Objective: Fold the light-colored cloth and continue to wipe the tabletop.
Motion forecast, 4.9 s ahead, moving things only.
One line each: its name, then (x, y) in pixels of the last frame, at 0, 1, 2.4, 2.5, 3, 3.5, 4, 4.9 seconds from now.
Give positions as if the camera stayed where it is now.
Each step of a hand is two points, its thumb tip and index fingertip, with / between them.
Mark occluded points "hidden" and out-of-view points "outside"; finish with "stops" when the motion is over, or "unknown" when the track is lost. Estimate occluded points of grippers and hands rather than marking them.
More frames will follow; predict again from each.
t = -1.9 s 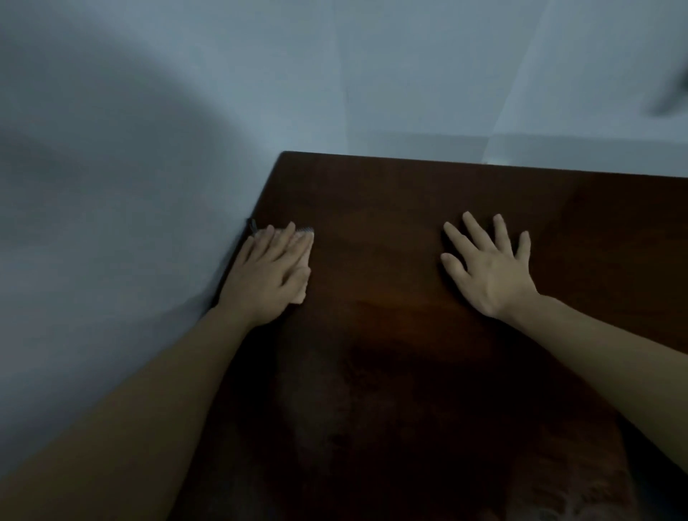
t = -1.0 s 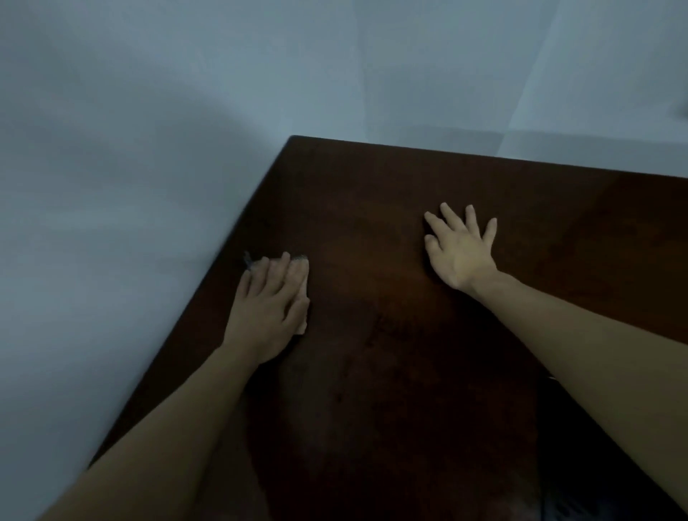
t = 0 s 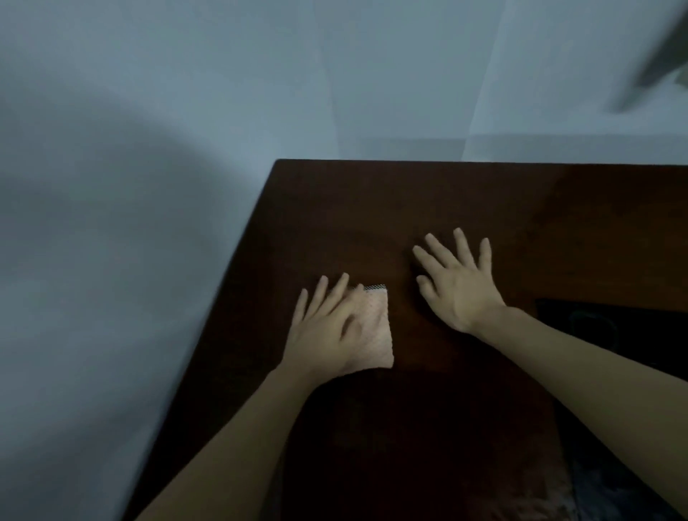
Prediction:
light-colored cloth with gray trim: (350, 328) (435, 269) (480, 320) (488, 365) (512, 297) (526, 293) (616, 295) (535, 360)
left hand: (353, 314)/(358, 280) (350, 276)/(350, 247) (375, 275)/(373, 248) (377, 275)/(375, 247) (455, 283)/(453, 250) (450, 280)/(446, 250) stops
right hand: (419, 275)/(416, 245) (402, 266)/(417, 233) (447, 314)/(456, 271) (448, 364)/(452, 312) (478, 293)/(485, 254) (493, 289)/(496, 248) (582, 285)/(591, 248) (500, 347)/(509, 305)

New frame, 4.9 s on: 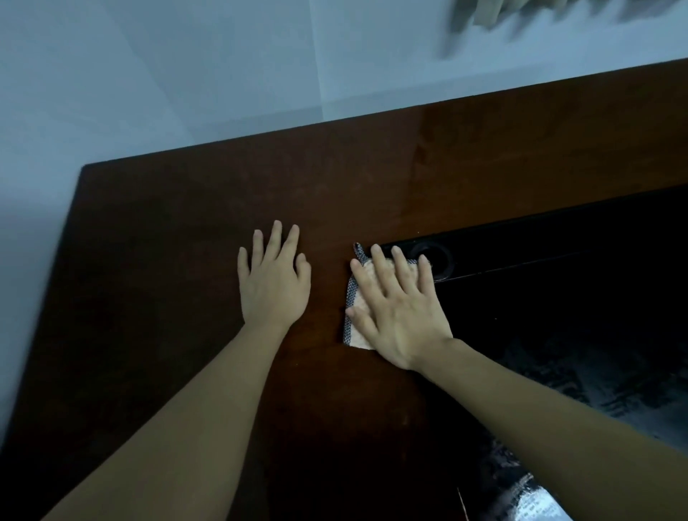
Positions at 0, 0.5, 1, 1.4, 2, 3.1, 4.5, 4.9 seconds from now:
light-colored cloth with gray trim: (386, 304) (377, 223) (476, 234) (496, 273) (525, 273) (521, 201) (549, 197) (581, 222)
left hand: (299, 252)/(291, 222) (300, 252)/(292, 221) (307, 253)/(297, 222) (415, 228)/(401, 197) (433, 221)/(414, 193) (430, 222)/(413, 194) (453, 226)/(439, 205) (508, 205)/(491, 181)
right hand: (350, 303)/(357, 259) (347, 222)/(354, 187) (449, 229)/(452, 193) (467, 272)/(458, 230) (499, 283)/(473, 248) (495, 198)/(490, 167) (525, 194)/(516, 164) (555, 226)/(536, 189)

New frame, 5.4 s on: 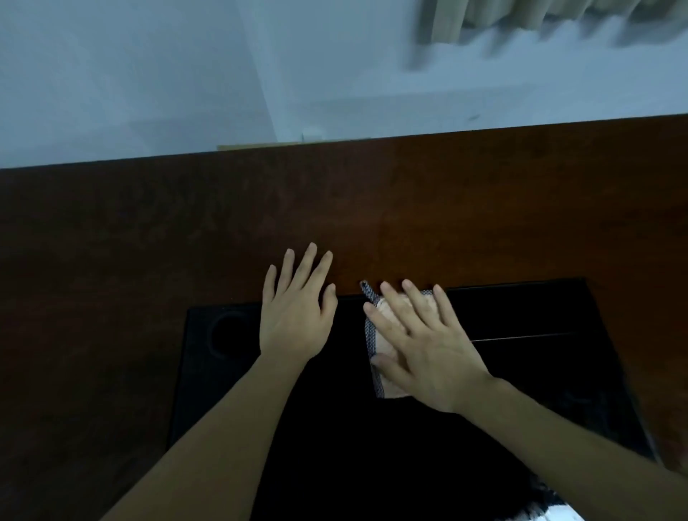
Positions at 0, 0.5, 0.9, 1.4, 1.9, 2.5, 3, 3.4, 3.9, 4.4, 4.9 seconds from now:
light-colored cloth with gray trim: (406, 344) (421, 253) (443, 297) (450, 349) (458, 260) (466, 264) (497, 346) (497, 261) (516, 280) (554, 343) (533, 260)
left hand: (330, 282)/(326, 249) (331, 282)/(328, 251) (334, 281)/(328, 249) (331, 281)/(327, 250) (331, 283)/(326, 250) (332, 283)/(326, 249) (342, 285)/(335, 250) (421, 284)/(415, 249) stops
right hand: (373, 353)/(369, 306) (390, 253)/(393, 215) (414, 300)/(407, 252) (417, 356)/(411, 303) (424, 254)/(436, 216) (432, 260)/(437, 219) (463, 350)/(460, 295) (465, 259)/(469, 219) (484, 283)/(476, 236) (524, 354)/(505, 301) (506, 259)/(502, 218)

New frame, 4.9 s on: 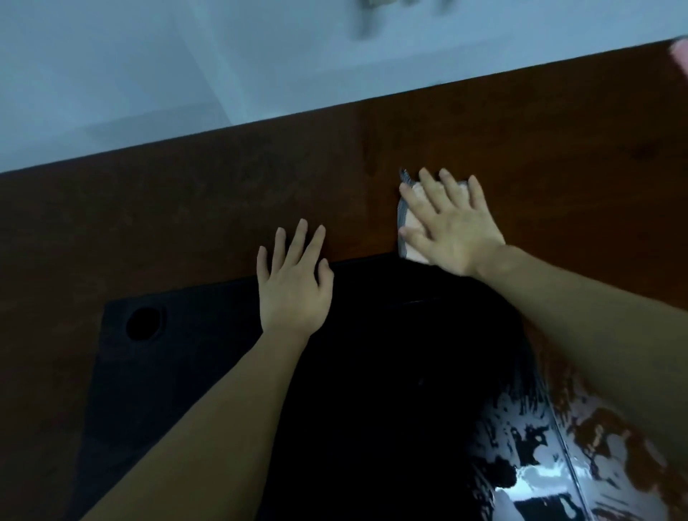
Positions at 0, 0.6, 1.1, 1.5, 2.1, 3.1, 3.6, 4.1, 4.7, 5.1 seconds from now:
light-colored cloth with gray trim: (435, 222) (463, 225) (471, 291) (477, 216) (512, 192) (515, 204) (531, 225) (544, 266) (547, 217) (593, 227)
left hand: (322, 258)/(317, 225) (321, 259)/(315, 222) (323, 260)/(316, 224) (323, 259)/(318, 225) (433, 229)/(422, 194) (433, 228)/(422, 193) (434, 228)/(423, 192) (435, 226)/(422, 189) (436, 228)/(423, 193) (445, 232)/(430, 200)
right hand: (404, 224)/(406, 182) (429, 218)/(443, 178) (436, 292)/(439, 241) (445, 213)/(451, 173) (481, 191)/(483, 152) (485, 203)/(485, 163) (499, 222)/(502, 178) (508, 267)/(508, 221) (516, 213)/(515, 171) (560, 227)/(551, 181)

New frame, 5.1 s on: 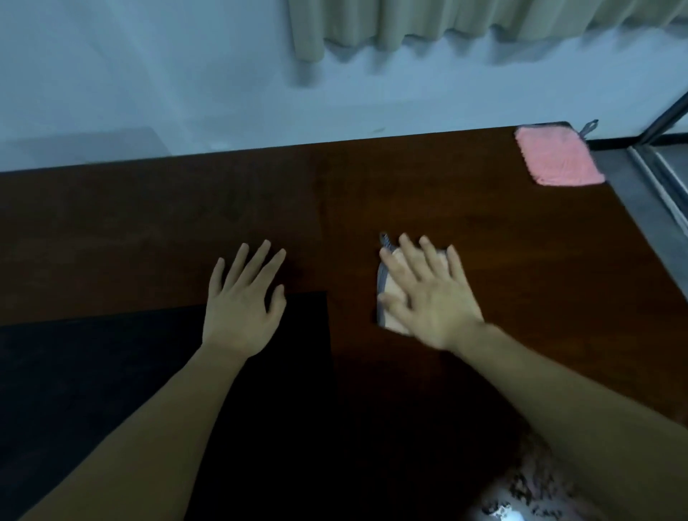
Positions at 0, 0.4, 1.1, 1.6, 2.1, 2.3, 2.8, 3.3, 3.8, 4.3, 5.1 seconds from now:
light-colored cloth with gray trim: (415, 291) (424, 306) (441, 270) (464, 240) (460, 308) (473, 250) (462, 333) (487, 273) (510, 236) (550, 277) (555, 241)
left hand: (279, 285)/(279, 252) (315, 276)/(311, 237) (366, 272)/(368, 238) (366, 269)/(367, 237) (368, 269)/(368, 238) (369, 270)/(369, 235) (369, 270)/(368, 235) (370, 270)/(368, 239) (441, 255)/(436, 222) (451, 250)/(447, 217) (452, 252)/(448, 216)
right hand: (382, 289)/(386, 244) (390, 304)/(393, 257) (411, 265)/(415, 224) (435, 233)/(443, 198) (430, 301)/(438, 257) (442, 239)/(454, 205) (431, 337)/(427, 291) (458, 267)/(458, 226) (483, 230)/(485, 196) (523, 274)/(515, 233) (528, 234)/(529, 200)

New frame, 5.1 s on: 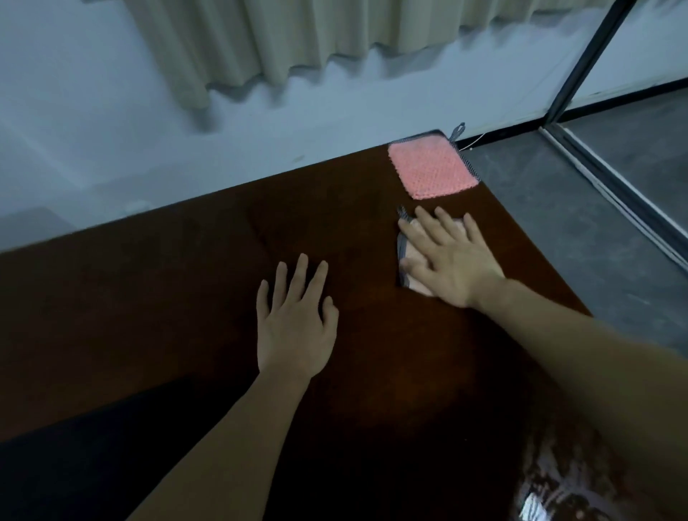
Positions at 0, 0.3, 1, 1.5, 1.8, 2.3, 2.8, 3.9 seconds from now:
light-colored cloth with gray trim: (434, 257) (425, 313) (470, 293) (490, 253) (529, 344) (508, 275) (537, 398) (557, 349)
left hand: (327, 293)/(320, 255) (330, 292)/(322, 254) (340, 298)/(339, 262) (347, 305)/(346, 271) (343, 301)/(345, 268) (342, 302)/(344, 268) (344, 307)/(345, 275) (365, 368)/(372, 322)
right hand: (404, 256)/(404, 218) (394, 310)/(396, 263) (437, 284)/(441, 241) (462, 251)/(457, 213) (495, 345)/(483, 290) (476, 269)/(478, 229) (499, 392)/(495, 331) (520, 337)/(524, 286)

